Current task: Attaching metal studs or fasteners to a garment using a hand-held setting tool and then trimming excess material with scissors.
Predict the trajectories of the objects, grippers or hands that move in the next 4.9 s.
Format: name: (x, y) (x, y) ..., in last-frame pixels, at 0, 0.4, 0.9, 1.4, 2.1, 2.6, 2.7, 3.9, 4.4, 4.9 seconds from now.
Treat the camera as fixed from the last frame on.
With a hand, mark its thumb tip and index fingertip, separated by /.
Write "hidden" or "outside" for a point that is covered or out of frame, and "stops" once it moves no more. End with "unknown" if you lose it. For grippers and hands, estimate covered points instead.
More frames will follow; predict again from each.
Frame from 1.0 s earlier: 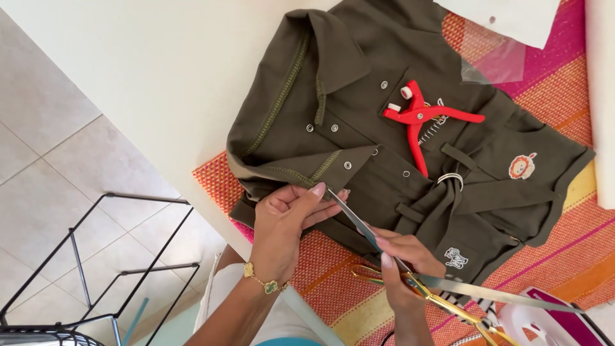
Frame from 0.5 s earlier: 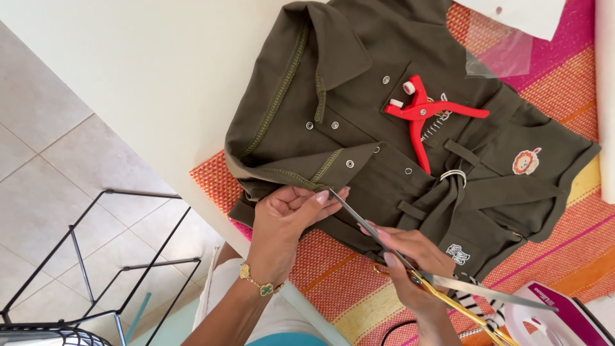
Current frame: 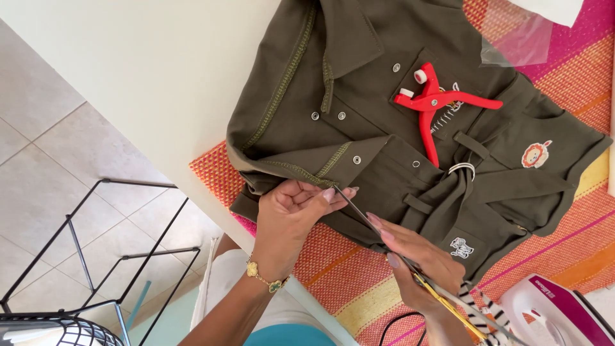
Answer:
gold-handled scissors: (415, 272) (412, 283) (428, 276) (428, 267) (483, 279) (448, 263) (455, 263) stops
olive green romper: (404, 135) (402, 135) (402, 136) (400, 135) (403, 138) (414, 142) (415, 144) (411, 141) (414, 138) (409, 137)
left hand: (333, 190)/(331, 198) (332, 187)/(325, 201) (331, 190)/(332, 199) (327, 190)/(330, 200) (326, 191)/(330, 198) (323, 204)/(329, 205) (323, 205)/(329, 204) (321, 190)/(326, 194) (325, 197)/(325, 207) (319, 201)/(323, 207)
right hand: (389, 247)/(379, 235) (379, 252)/(369, 239) (400, 257)/(396, 232) (399, 247)/(393, 225) (467, 252)/(461, 237) (447, 278)/(445, 245) (432, 258)/(441, 235) (333, 204)/(330, 208) (348, 185)/(345, 189) (342, 189)/(342, 200)

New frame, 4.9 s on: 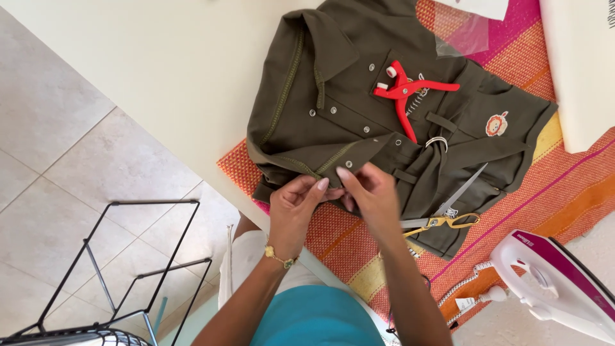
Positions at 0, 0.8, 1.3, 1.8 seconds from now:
right hand: (342, 169)/(343, 179) (315, 111)/(318, 111) (343, 168)/(347, 166) (314, 112)/(315, 104)

